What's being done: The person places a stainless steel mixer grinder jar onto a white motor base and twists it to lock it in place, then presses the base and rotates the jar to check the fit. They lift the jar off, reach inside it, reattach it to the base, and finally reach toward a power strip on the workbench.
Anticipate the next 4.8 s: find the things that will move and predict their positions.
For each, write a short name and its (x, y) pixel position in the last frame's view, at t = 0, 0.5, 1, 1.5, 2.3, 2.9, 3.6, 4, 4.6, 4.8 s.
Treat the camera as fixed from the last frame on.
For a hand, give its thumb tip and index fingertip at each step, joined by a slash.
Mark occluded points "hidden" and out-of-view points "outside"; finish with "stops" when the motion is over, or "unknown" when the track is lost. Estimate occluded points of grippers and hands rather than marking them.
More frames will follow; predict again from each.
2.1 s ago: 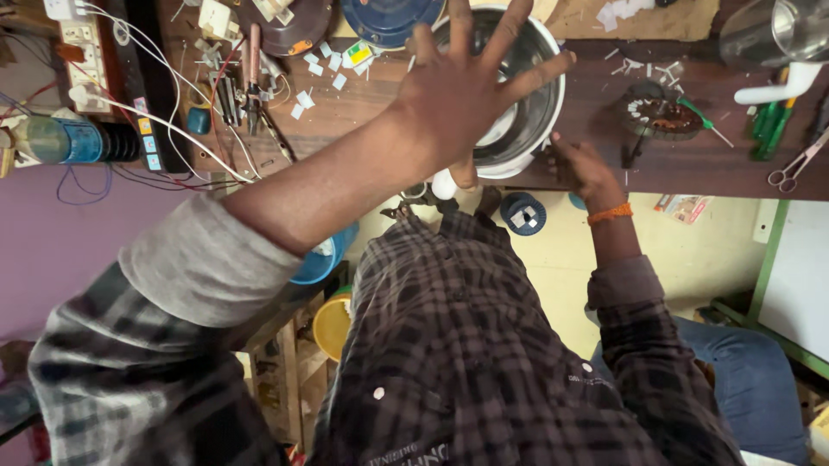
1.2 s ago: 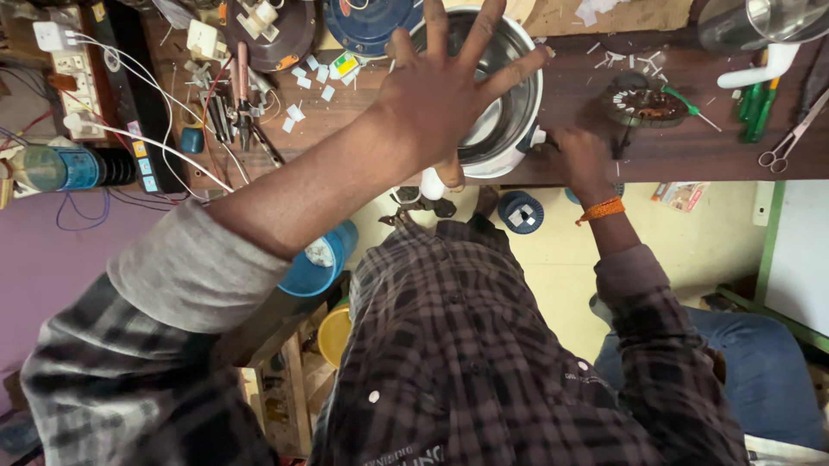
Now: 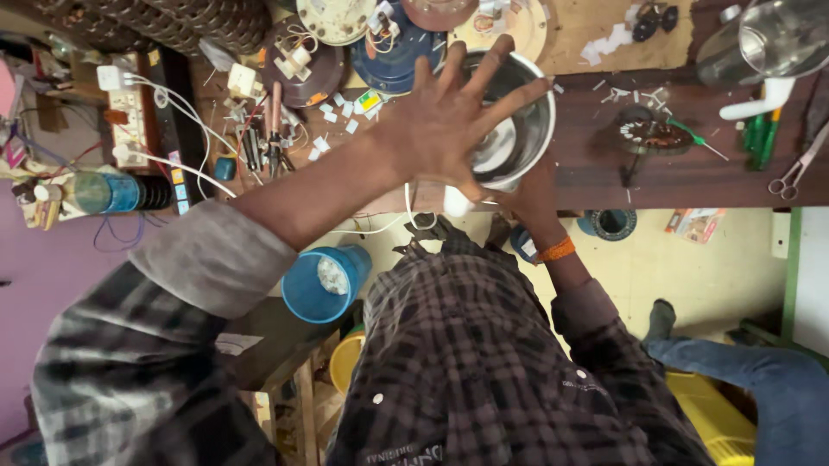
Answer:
steel mixer jar with white handle: (492, 123) (475, 68) (214, 155) (182, 233) (426, 195) (596, 112) (493, 126) (522, 115) (508, 116) (519, 123)
left hand: (477, 205)/(548, 79) (487, 176)/outside (95, 227)/(56, 99) (152, 277)/(101, 226) (444, 284)/(451, 159) (347, 233)/(276, 193) (425, 221)/(382, 173) (498, 198)/(469, 102) (513, 188)/(483, 99) (474, 206)/(445, 99)
right hand: (475, 185)/(516, 120) (478, 186)/(525, 127) (477, 196)/(529, 119) (475, 202)/(524, 139) (482, 218)/(485, 148) (664, 124)/(651, 93) (515, 80)/(502, 28) (556, 189)/(555, 160) (505, 150)/(526, 157) (541, 139)/(541, 124)

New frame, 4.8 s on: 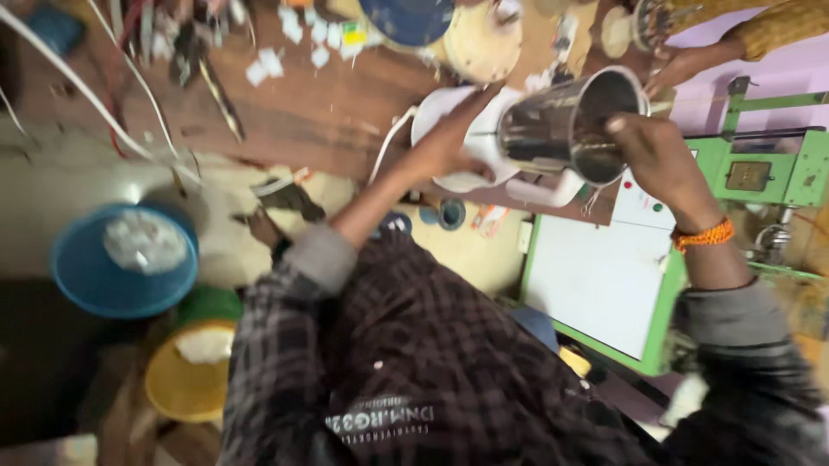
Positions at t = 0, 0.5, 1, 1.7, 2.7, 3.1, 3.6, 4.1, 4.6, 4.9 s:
left hand: (497, 186)/(506, 78) (582, 204)/(626, 102) (585, 202)/(610, 92) (575, 196)/(596, 85) (547, 193)/(591, 90) (537, 203)/(618, 95) (541, 206)/(628, 102) (537, 203)/(631, 103) (534, 201)/(629, 101) (529, 199)/(621, 101)
right hand: (599, 146)/(595, 134) (535, 137)/(516, 119) (542, 131)/(530, 107) (534, 129)/(539, 109) (590, 185)/(592, 184) (493, 188)/(496, 176) (483, 172)/(485, 172) (491, 167)/(483, 177) (493, 161)/(482, 174) (485, 160)/(471, 179)

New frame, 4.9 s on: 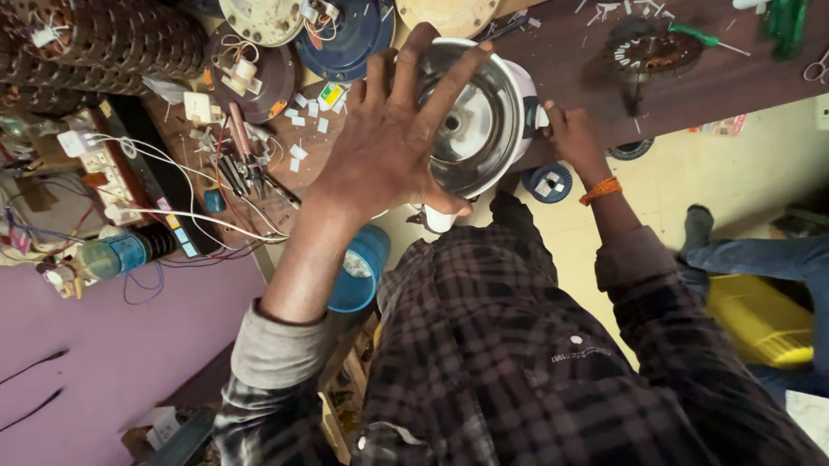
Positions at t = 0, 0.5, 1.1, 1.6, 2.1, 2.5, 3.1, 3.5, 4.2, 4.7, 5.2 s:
steel mixer jar with white handle: (459, 119) (460, 119) (454, 118) (454, 118) (457, 117) (459, 113) (459, 106) (458, 108) (457, 110) (462, 109) (460, 101)
left hand: (450, 216)/(485, 49) (452, 213)/(484, 48) (451, 212)/(484, 47) (448, 212)/(481, 49) (453, 206)/(486, 49) (456, 205)/(482, 41) (454, 194)/(481, 35) (453, 194)/(481, 33) (449, 196)/(484, 46) (454, 205)/(527, 68) (476, 183)/(496, 18)
right hand: (548, 103)/(548, 129) (552, 121)/(557, 109) (544, 125)/(555, 115) (552, 102)/(546, 124) (543, 106)/(545, 118) (539, 118)/(549, 112) (542, 118)/(551, 80) (549, 117)/(553, 93) (551, 154)/(557, 145) (531, 187)/(533, 183) (509, 138)/(528, 100)

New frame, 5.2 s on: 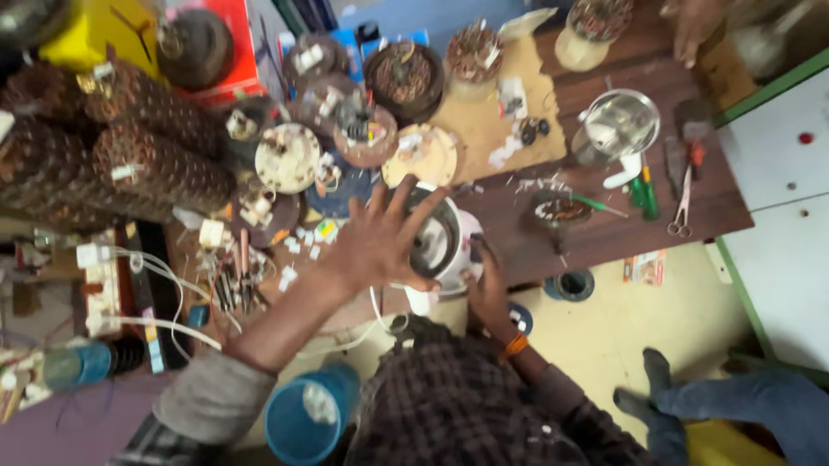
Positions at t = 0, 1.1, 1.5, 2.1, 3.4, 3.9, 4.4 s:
steel mixer jar with white handle: (421, 233) (396, 211) (372, 288) (427, 345) (448, 318) (433, 329) (392, 330)
left hand: (434, 294)/(443, 185) (433, 276)/(379, 155) (366, 352)/(291, 212) (391, 381)/(384, 329) (437, 327)/(436, 326) (427, 331)/(426, 331) (411, 334)/(408, 332)
right hand: (464, 271)/(476, 244) (435, 281)/(464, 235) (475, 279)/(457, 253) (436, 321)/(412, 285) (483, 322)/(470, 292) (471, 326)/(460, 292) (440, 300)/(423, 284)

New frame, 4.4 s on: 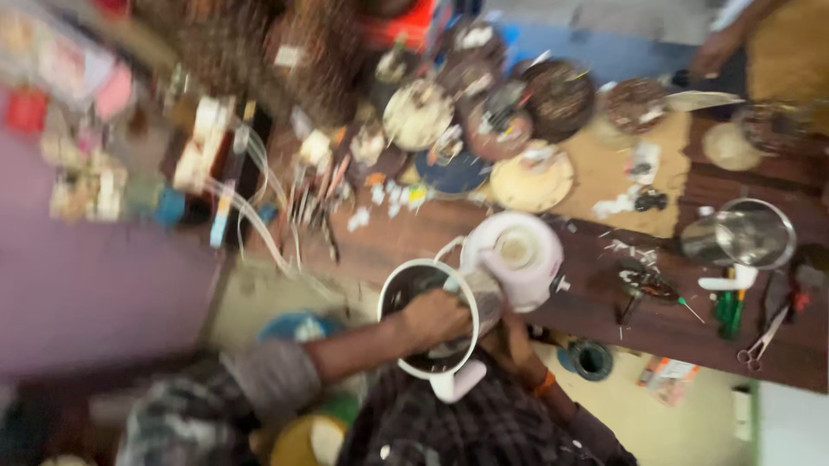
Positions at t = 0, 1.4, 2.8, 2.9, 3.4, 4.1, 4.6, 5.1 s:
steel mixer jar with white handle: (438, 317) (412, 311) outside outside outside outside (817, 231) (817, 231)
steel mixer jar with white handle: (741, 236) (741, 236) (827, 225) outside outside outside hidden hidden
left hand: (457, 329)/(454, 326) (394, 365)/(376, 322) (790, 245)/(809, 227) (795, 250)/(819, 229) (608, 111)/(649, 84) (392, 269)/(393, 267) (390, 280)/(389, 279) (378, 309)/(379, 313)
right hand: (494, 313)/(482, 291) (595, 349)/(568, 311) outside outside outside (806, 245)/(825, 252) (759, 229)/(764, 232) (646, 190)/(634, 184)

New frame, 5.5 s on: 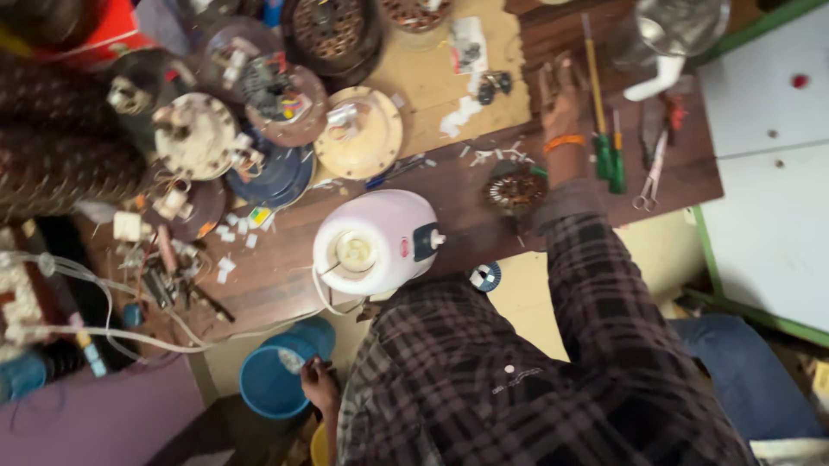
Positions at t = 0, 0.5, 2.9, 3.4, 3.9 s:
white power plug with cord: (18, 334) hidden hidden hidden (7, 353)
left hand: (313, 351)/(313, 348) (297, 329)/(280, 330) unknown
right hand: (563, 45)/(572, 38) (610, 44)/(597, 43) (554, 369)/(548, 352) unknown

